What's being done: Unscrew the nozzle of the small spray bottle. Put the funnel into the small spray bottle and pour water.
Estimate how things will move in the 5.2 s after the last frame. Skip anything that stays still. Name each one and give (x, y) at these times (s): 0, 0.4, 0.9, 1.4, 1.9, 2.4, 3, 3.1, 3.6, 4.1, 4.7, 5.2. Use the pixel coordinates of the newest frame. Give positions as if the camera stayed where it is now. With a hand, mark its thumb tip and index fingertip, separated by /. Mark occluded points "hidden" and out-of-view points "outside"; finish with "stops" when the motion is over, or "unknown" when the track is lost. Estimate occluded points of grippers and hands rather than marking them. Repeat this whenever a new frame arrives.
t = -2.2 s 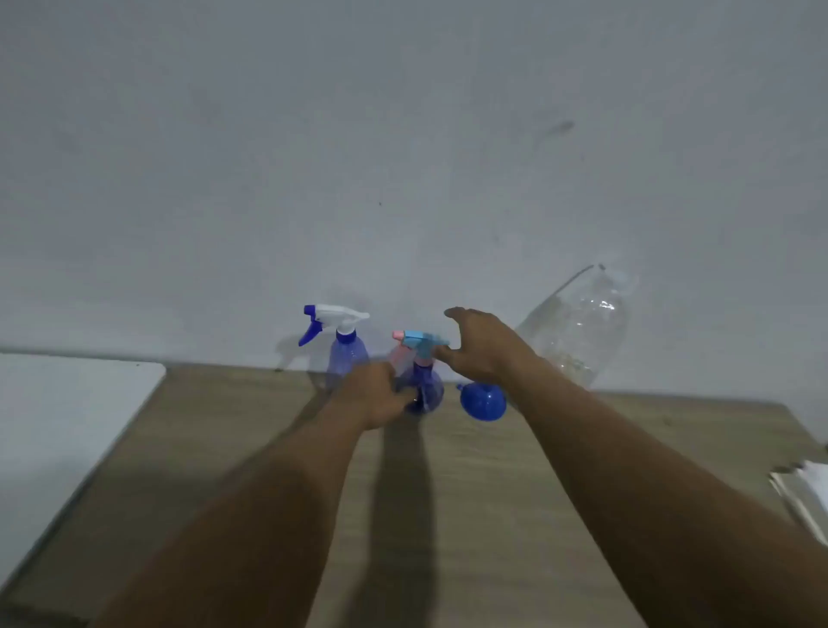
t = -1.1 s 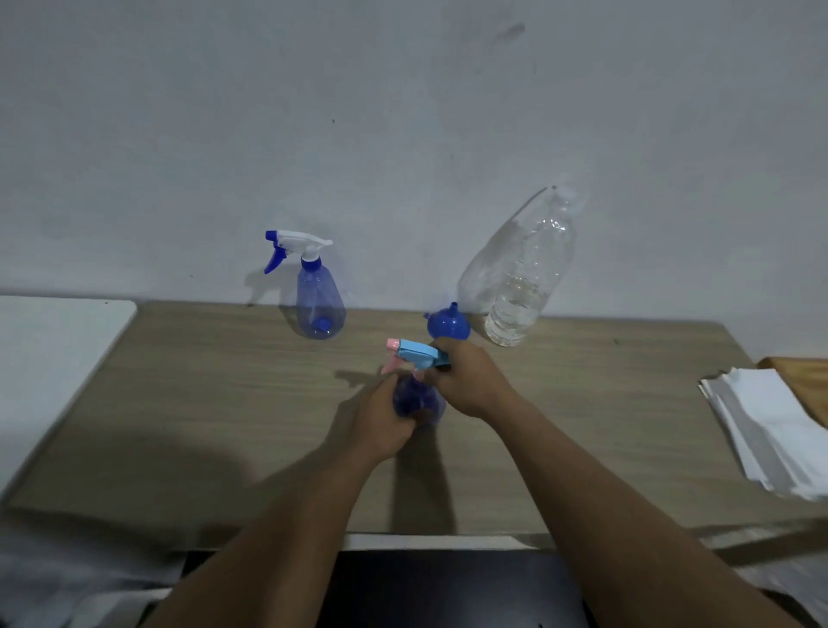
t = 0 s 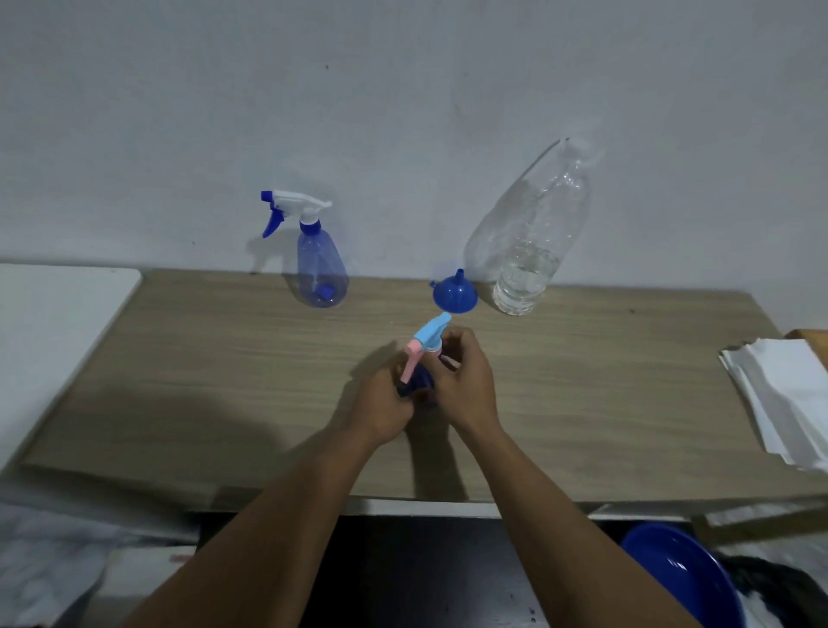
small blue spray bottle: (418, 381) (414, 377) (411, 378) (409, 383) (426, 379) (419, 368) (418, 368) (417, 367) (409, 364) stops
light blue and pink spray nozzle: (428, 337) (433, 337) (431, 337) (421, 344) (428, 326) (512, 220) (482, 348) (480, 353) (481, 349) (472, 358) stops
left hand: (418, 394)/(420, 374) (425, 393)/(426, 351) (427, 395)/(426, 360) (427, 394)/(417, 374) (434, 395)/(421, 370) (427, 395)/(421, 354) (426, 388)/(416, 351) (426, 387)/(416, 349) (419, 379)/(407, 347) (419, 381)/(409, 348) (419, 380)/(403, 345) (415, 381)/(403, 342)
right hand: (421, 352)/(433, 339) (422, 351)/(431, 336) (420, 356)/(433, 334) (422, 364)/(442, 329) (437, 340)/(437, 301) (504, 242)/(520, 206) (490, 360)/(494, 349) (494, 361)/(493, 356) (484, 355)/(498, 341) (442, 300)/(468, 276) (439, 286)/(467, 268) (426, 294)/(458, 262)

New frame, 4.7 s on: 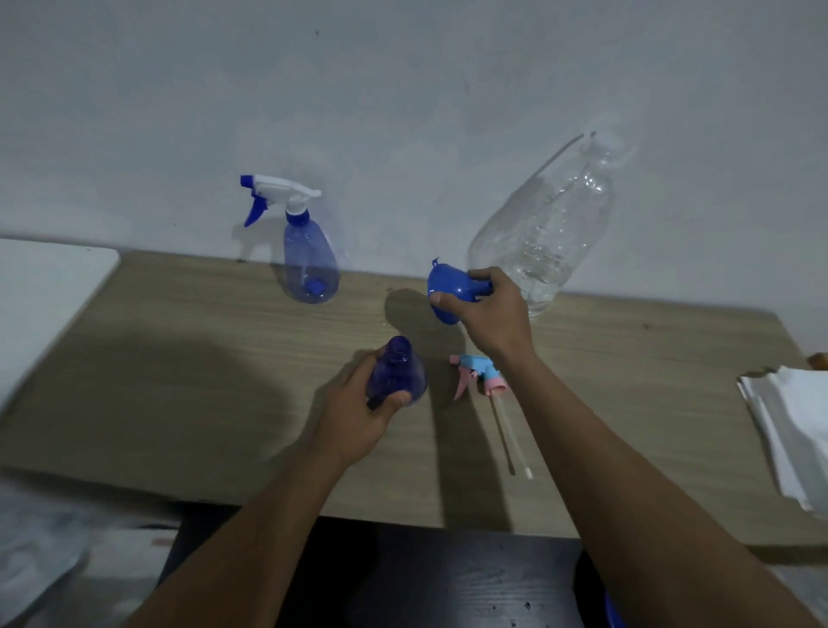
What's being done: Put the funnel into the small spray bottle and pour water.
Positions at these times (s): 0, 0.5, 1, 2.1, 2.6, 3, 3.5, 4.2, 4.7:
blue plastic funnel: (453, 290) (432, 307) (403, 313) (398, 331) stops
large clear plastic water bottle: (567, 227) (567, 227) (567, 227) (567, 227) (567, 227) (564, 229) (621, 271) (680, 406) (672, 392)
white bottle cap: (607, 142) (607, 142) (607, 142) (607, 142) (607, 142) (601, 141) (673, 171) (760, 312) outside
left hand: (407, 396)/(392, 356) (403, 397)/(392, 352) (405, 397)/(392, 351) (394, 415)/(373, 386) (537, 323)/(520, 291) (564, 290)/(523, 243) (601, 327)/(568, 275) (673, 436)/(610, 351) (646, 400)/(621, 351)
right hand: (435, 294)/(468, 274) (417, 308)/(457, 272) (390, 348)/(431, 289) (426, 330)/(460, 283) (579, 246)/(639, 199) (574, 223)/(609, 169) (645, 255)/(685, 192) (720, 403)/(755, 327) (733, 291)/(735, 288)

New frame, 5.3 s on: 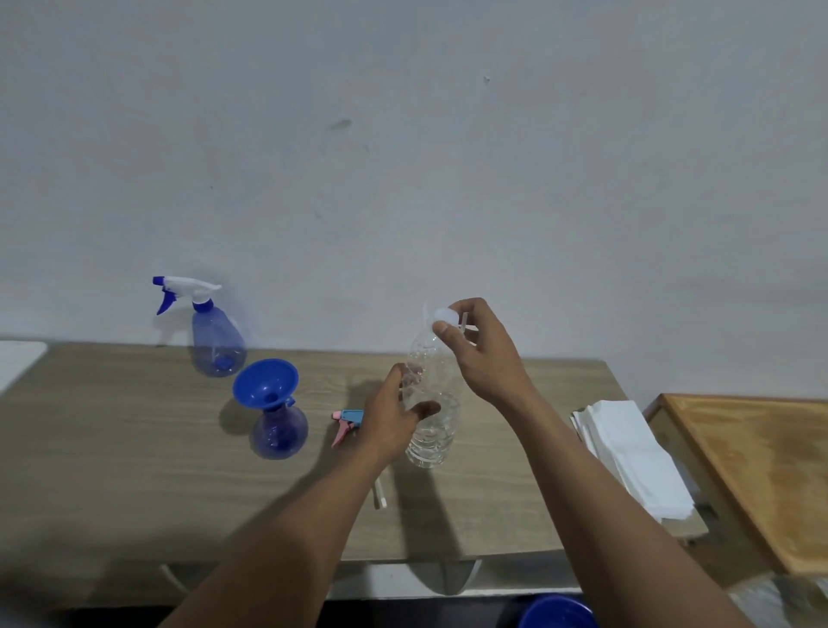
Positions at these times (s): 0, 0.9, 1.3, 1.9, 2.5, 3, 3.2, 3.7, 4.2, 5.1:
large clear plastic water bottle: (435, 387) (433, 380) (432, 379) (432, 372) (433, 374) (438, 374) (427, 377) (406, 370) (382, 382) (389, 385)
white bottle cap: (445, 317) (446, 311) (444, 308) (479, 397) (461, 471) stops
left hand: (441, 404)/(423, 374) (442, 396)/(421, 369) (441, 393)/(420, 367) (433, 392)/(414, 366) (432, 398)/(406, 369) (356, 411)/(335, 402) (301, 395)/(233, 400) (297, 385)/(243, 374) (297, 382)/(263, 378) (285, 386)/(265, 370)
right hand: (437, 321)/(446, 317) (448, 314)/(444, 305) (436, 312)/(438, 302) (474, 401)/(477, 389) (455, 473)/(456, 457) (432, 373)/(463, 323) (420, 366)/(445, 337) (394, 353)/(420, 304) (350, 353)/(336, 298) (331, 368)/(300, 324)

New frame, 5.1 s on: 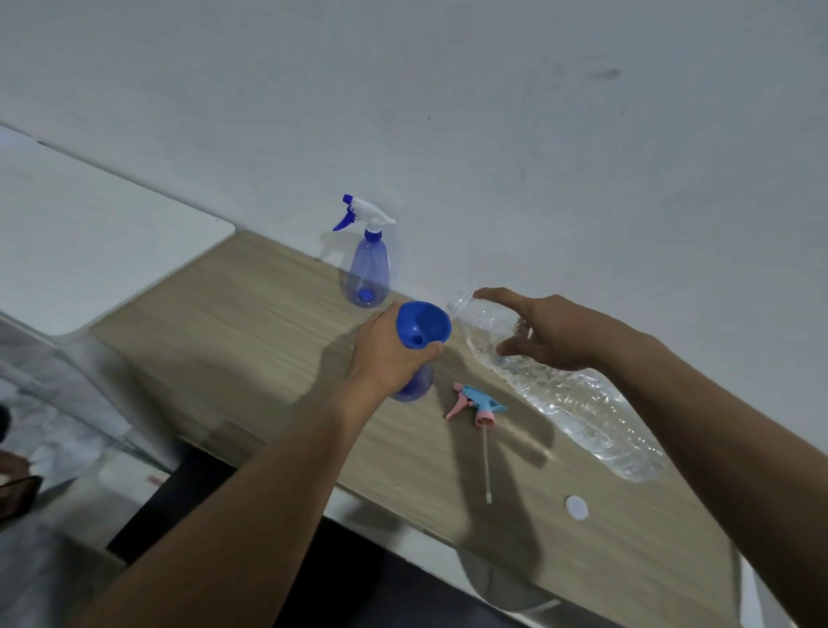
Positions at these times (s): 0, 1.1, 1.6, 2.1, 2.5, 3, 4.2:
large clear plastic water bottle: (559, 388) (565, 380) (568, 379) (570, 376) (572, 376) (542, 358) (526, 301)
right hand: (494, 344)/(477, 286) (498, 344)/(472, 292) (501, 344)/(472, 291) (504, 344)/(474, 292) (503, 344)/(473, 292) (491, 326)/(471, 269) (510, 301)/(585, 251)

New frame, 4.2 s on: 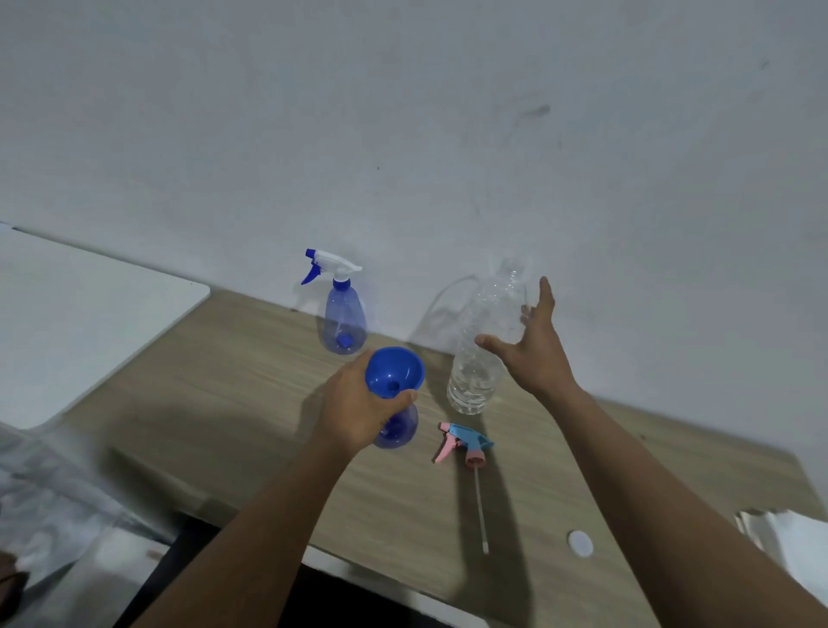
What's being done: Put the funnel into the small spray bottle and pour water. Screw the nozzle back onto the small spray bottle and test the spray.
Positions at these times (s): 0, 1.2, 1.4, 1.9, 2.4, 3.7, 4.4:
small blue spray bottle: (397, 426) (384, 424) (387, 422) (385, 423) (379, 421) (369, 430) (373, 434)
light blue and pink spray nozzle: (467, 440) (467, 440) (467, 440) (467, 440) (467, 440) (449, 432) (429, 326)
blue plastic funnel: (395, 372) (381, 369) (387, 368) (381, 373) (404, 368) (388, 388) (388, 388)
left hand: (415, 394)/(397, 368) (382, 438)/(380, 411) (392, 431)/(390, 404) (386, 439)/(385, 409) (383, 442)/(382, 403) (369, 451)/(371, 410) (372, 456)/(374, 419)
right hand: (477, 338)/(544, 279) (356, 385)/(398, 335) (365, 394)/(396, 345) (366, 399)/(387, 348) (389, 394)/(402, 336) (439, 440)/(450, 421) (421, 335)/(436, 317)

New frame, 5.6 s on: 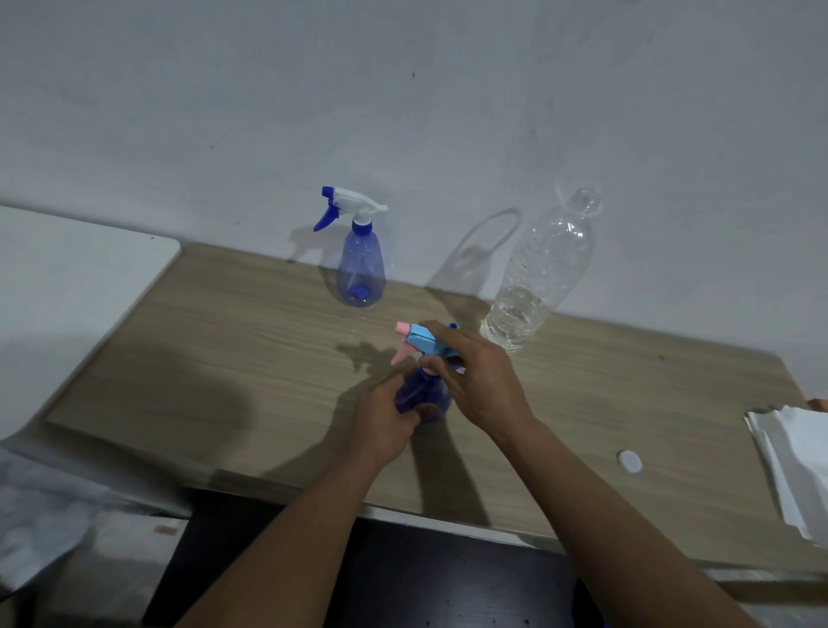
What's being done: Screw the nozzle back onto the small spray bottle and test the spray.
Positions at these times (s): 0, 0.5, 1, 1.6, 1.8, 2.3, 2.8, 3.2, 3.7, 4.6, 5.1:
small blue spray bottle: (424, 394) (422, 392) (416, 391) (413, 391) (413, 392) (414, 392) (412, 393) (410, 395) (417, 397) (420, 498) (419, 518)
light blue and pink spray nozzle: (426, 341) (434, 342) (432, 341) (436, 341) (438, 341) (438, 341) (436, 340) (437, 342) (438, 337) (351, 391) (360, 399)
left hand: (436, 410)/(427, 371) (434, 407)/(425, 384) (434, 407)/(428, 373) (426, 409)/(421, 384) (426, 408)/(419, 385) (428, 406)/(417, 384) (421, 414)/(421, 375) (415, 414)/(424, 375) (417, 417)/(417, 380) (242, 427)/(215, 405) (232, 450)/(206, 423)
right hand: (428, 361)/(420, 326) (423, 364)/(435, 360) (426, 365)/(427, 359) (425, 365)/(433, 356) (420, 366)/(431, 360) (424, 366)/(432, 360) (425, 366)/(429, 365) (427, 365)/(433, 363) (418, 361)/(459, 332) (328, 407)/(349, 424) (328, 401)/(353, 432)

